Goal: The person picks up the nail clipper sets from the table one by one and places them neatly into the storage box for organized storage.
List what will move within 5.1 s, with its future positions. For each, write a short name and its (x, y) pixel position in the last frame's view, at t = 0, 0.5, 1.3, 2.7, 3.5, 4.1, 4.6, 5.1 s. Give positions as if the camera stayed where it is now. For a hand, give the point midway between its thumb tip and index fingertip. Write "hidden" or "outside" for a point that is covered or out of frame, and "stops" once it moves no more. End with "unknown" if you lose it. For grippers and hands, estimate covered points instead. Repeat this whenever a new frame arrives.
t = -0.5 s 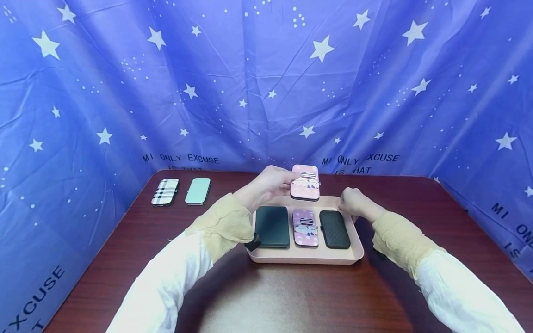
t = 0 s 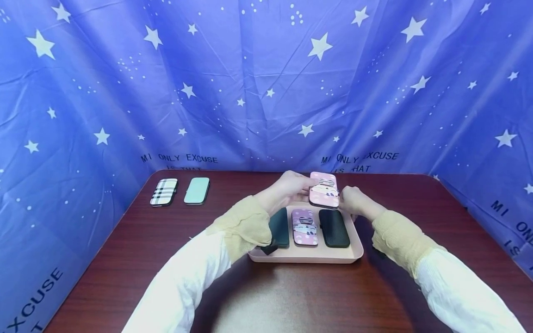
pink cartoon nail clipper case: (324, 190) (333, 209) (331, 216) (334, 221) stops
left hand: (325, 184) (334, 200) (331, 209) stops

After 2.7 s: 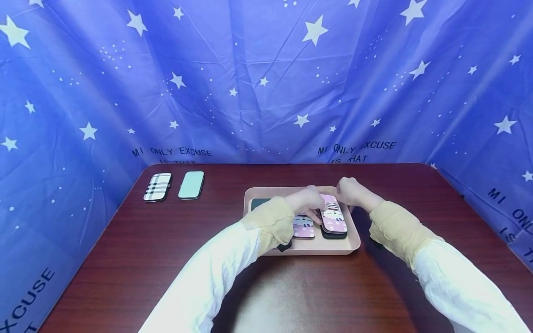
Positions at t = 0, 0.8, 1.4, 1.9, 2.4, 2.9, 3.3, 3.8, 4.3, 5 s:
left hand: (332, 206) (330, 206) (328, 207) (329, 208) (329, 205) (334, 190) (332, 178) (306, 173) (276, 174) (238, 165)

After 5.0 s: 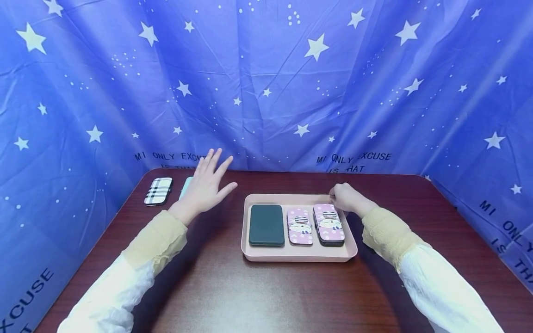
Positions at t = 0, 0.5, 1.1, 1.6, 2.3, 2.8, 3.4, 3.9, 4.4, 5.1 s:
mint green nail clipper case: (186, 187) (186, 187) (186, 187) (195, 190) (196, 189) (196, 189) (194, 188) (196, 186) (197, 174) (213, 162)
left hand: (240, 171) (218, 167) (200, 172) (199, 184) (199, 184) (198, 185) (189, 183) (193, 182) (193, 170) (213, 158)

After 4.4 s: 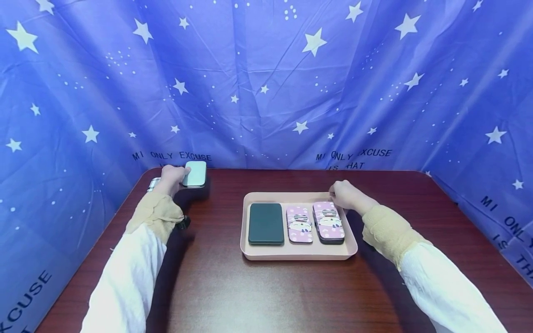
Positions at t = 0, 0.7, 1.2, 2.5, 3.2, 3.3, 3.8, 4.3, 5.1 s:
mint green nail clipper case: (194, 174) (210, 161) (225, 159) (265, 176) (291, 192) (293, 194) (299, 204) (301, 215) (301, 218)
left hand: (191, 169) (211, 156) (227, 153) (267, 171) (291, 186) (292, 187) (299, 198) (304, 210) (304, 210)

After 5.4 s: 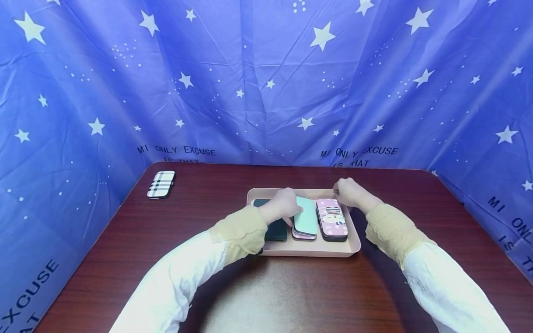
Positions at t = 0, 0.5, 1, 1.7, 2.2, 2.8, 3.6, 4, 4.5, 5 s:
left hand: (305, 206) (304, 207) (301, 208) (303, 203) (306, 192) (296, 173) (255, 173) (231, 166) (204, 158) (182, 160)

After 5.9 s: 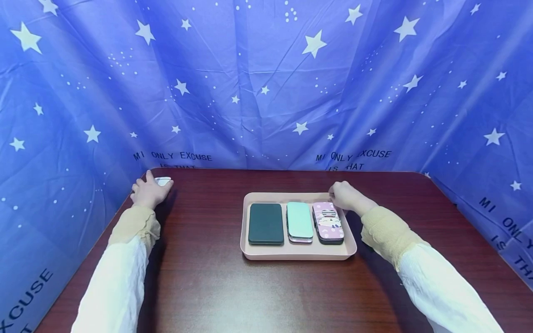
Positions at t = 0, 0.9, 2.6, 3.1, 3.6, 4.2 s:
white plaid nail clipper case: (160, 185) (159, 185) (160, 187) (163, 186) (169, 177) (185, 167)
left hand: (164, 176) (163, 190) (154, 192) (161, 190) (172, 180) (190, 171)

